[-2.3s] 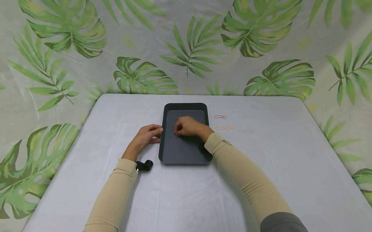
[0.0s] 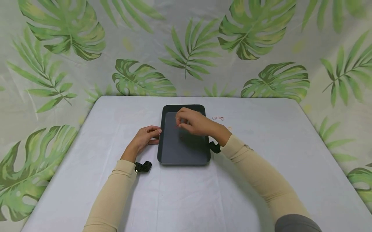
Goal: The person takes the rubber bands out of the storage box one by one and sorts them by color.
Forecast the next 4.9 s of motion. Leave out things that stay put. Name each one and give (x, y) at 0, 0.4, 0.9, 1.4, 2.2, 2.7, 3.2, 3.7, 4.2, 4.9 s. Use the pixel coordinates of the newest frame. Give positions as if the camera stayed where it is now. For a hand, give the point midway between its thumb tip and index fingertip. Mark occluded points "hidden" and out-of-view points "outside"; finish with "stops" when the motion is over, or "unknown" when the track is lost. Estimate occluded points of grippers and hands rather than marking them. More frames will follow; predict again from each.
small red rubber band: (178, 128) (191, 124) (209, 120) (227, 119) (231, 119) (229, 119) stops
right hand: (181, 126) (194, 124) (212, 120) (230, 117) (234, 116) (233, 118) (231, 118) (230, 118) (227, 112) (194, 120)

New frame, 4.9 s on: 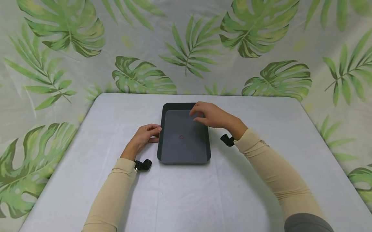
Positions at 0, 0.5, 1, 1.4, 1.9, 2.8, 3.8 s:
small red rubber band: (181, 137) (181, 137) (181, 137) (181, 137) (181, 137) (175, 131) (205, 124)
right hand: (194, 119) (185, 129) (186, 129) (182, 134) (183, 135) (178, 129) (206, 123)

